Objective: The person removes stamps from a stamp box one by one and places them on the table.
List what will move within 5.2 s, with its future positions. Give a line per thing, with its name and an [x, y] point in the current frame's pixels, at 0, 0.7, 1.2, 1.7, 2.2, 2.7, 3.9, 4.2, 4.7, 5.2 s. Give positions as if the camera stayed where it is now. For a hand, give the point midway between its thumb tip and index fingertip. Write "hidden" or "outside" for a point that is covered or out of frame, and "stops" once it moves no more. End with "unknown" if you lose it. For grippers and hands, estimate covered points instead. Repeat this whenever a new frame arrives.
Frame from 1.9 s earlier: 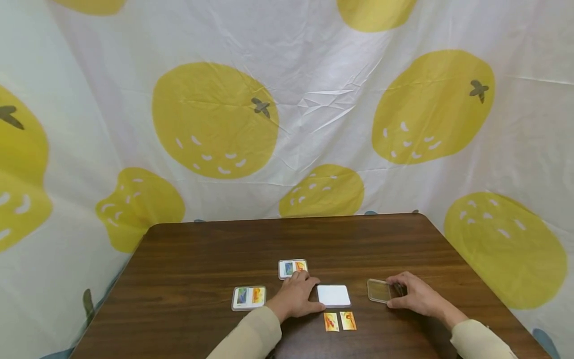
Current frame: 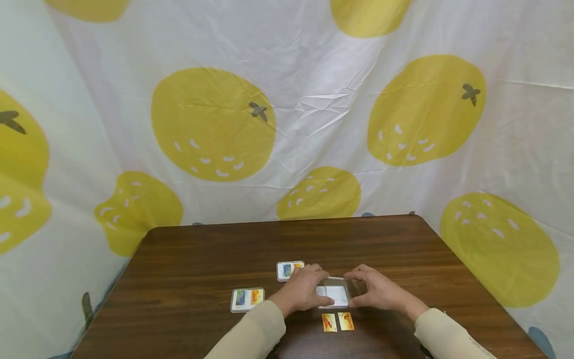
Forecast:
left hand: [332, 283] [324, 287] [323, 290] [323, 288] [322, 288] [323, 290] [323, 289] [322, 286] [309, 282] [292, 282]
right hand: [345, 284] [340, 285] [338, 288] [338, 288] [337, 289] [337, 290] [337, 287] [337, 284] [335, 270] [320, 276]

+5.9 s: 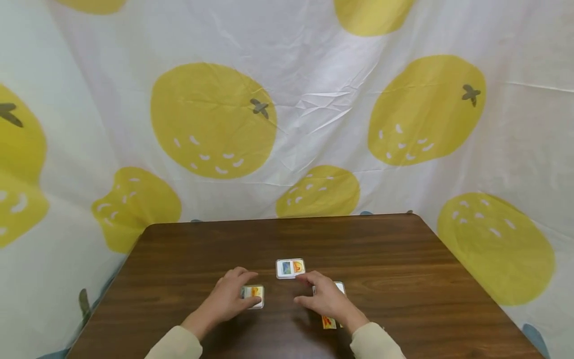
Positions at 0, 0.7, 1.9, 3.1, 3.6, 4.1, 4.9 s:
left hand: [264, 281] [248, 284] [247, 288] stops
right hand: [297, 282] [274, 285] [264, 288] stops

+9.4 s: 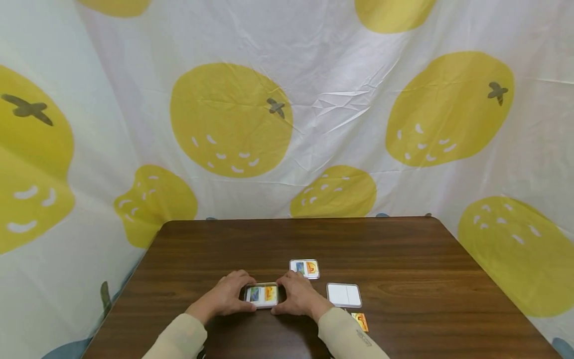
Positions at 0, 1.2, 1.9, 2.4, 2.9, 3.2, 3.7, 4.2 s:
clear plastic box lid: [261, 293] [247, 286] [228, 285] [215, 286] [204, 289] [200, 293] stops
left hand: [262, 289] [247, 282] [230, 279] [218, 282] [207, 285] [203, 288] [203, 288] [216, 278]

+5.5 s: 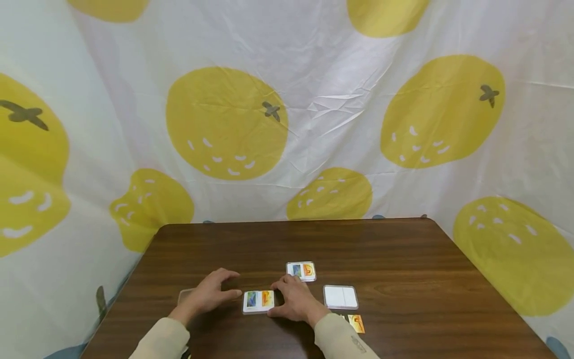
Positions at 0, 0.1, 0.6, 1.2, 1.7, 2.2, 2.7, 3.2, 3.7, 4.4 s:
left hand: [246, 278] [249, 279] [254, 283] [257, 286] [258, 288] [258, 289] [258, 289] [258, 288] [257, 287] [255, 284]

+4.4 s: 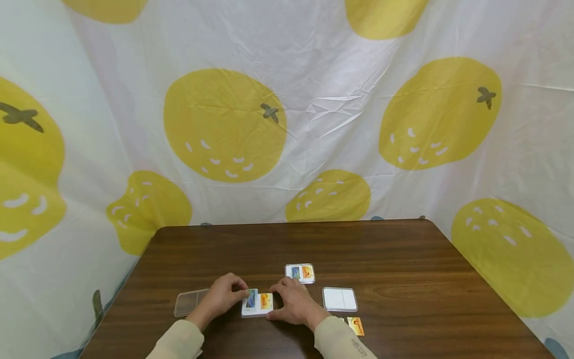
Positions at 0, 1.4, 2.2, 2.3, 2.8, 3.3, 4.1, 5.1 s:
blue-green stamp: [251, 298] [247, 295] [238, 298] [237, 298] [233, 299] [233, 296] [237, 287] [240, 282]
left hand: [254, 286] [248, 286] [241, 288] [239, 288] [235, 289] [236, 285] [240, 275] [242, 269]

